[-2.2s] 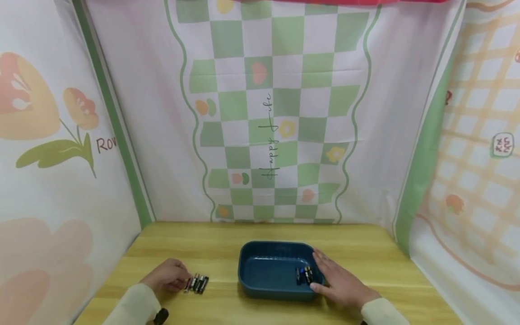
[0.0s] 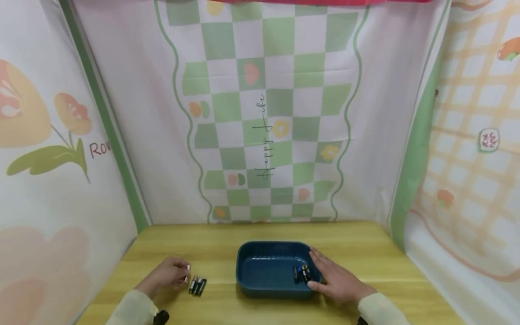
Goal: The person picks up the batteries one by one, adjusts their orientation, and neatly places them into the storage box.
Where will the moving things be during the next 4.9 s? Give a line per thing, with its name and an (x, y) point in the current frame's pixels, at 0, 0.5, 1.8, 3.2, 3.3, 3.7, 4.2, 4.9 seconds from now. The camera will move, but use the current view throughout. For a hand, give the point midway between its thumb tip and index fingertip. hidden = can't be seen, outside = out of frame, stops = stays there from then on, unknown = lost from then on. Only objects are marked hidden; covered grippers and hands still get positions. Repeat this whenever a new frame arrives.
pink and white battery: (188, 273) (189, 267) (209, 249) (233, 243) (236, 244) (244, 245) (254, 247) (265, 250)
left hand: (200, 270) (202, 263) (223, 245) (246, 240) (248, 241) (257, 241) (266, 243) (278, 247)

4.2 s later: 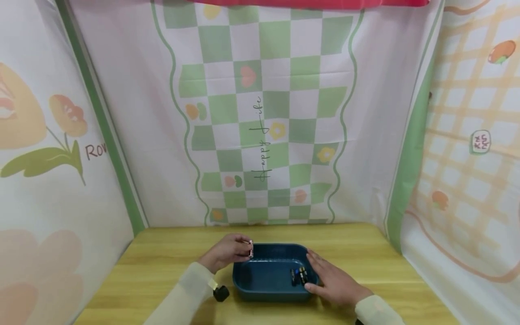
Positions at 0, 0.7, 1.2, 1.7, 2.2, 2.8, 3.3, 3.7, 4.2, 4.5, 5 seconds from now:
pink and white battery: (251, 249) (262, 252) (270, 256) (277, 259) (283, 265) (285, 271) (286, 275) (289, 276) hidden hidden hidden
left hand: (264, 245) (275, 249) (283, 254) (289, 256) (295, 262) (298, 270) stops

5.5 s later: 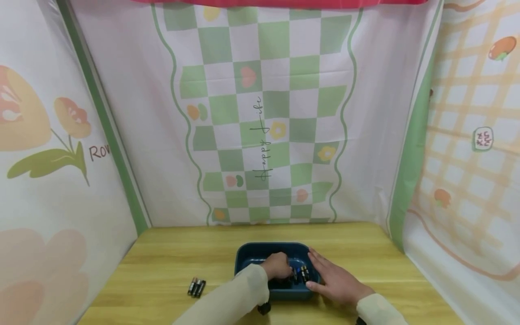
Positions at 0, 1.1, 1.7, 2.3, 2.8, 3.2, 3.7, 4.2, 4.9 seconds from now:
left hand: (302, 272) (275, 263) (266, 258) (250, 258) (234, 265) (222, 269) (209, 272) (198, 274) (203, 276)

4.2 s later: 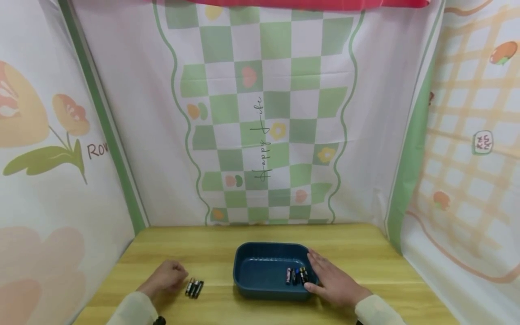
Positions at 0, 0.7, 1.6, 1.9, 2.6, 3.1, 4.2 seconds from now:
black and gold battery: (189, 287) (189, 287) (190, 287) (190, 286) (187, 285) (186, 283) (189, 272)
left hand: (196, 274) (201, 276) (202, 283) (201, 283) (201, 283) (200, 281) (202, 268)

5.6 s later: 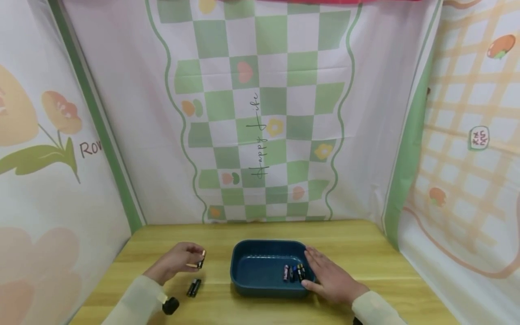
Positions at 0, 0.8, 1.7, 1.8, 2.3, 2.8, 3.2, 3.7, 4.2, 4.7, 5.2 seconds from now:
black and gold battery: (202, 259) (215, 256) (227, 258) (229, 257) (239, 254) (249, 255) (257, 257) (264, 257) (267, 263) (271, 265) (275, 266)
left hand: (214, 253) (228, 251) (241, 253) (242, 252) (252, 250) (263, 251) (270, 253) (277, 253) (280, 259) (283, 261) (288, 264)

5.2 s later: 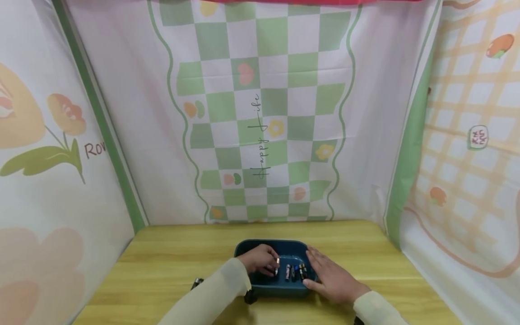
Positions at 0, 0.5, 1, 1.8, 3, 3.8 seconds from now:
black and gold battery: (277, 266) (281, 269) (285, 271) stops
left hand: (289, 264) (292, 268) (296, 270) (297, 270) (279, 263) (259, 260)

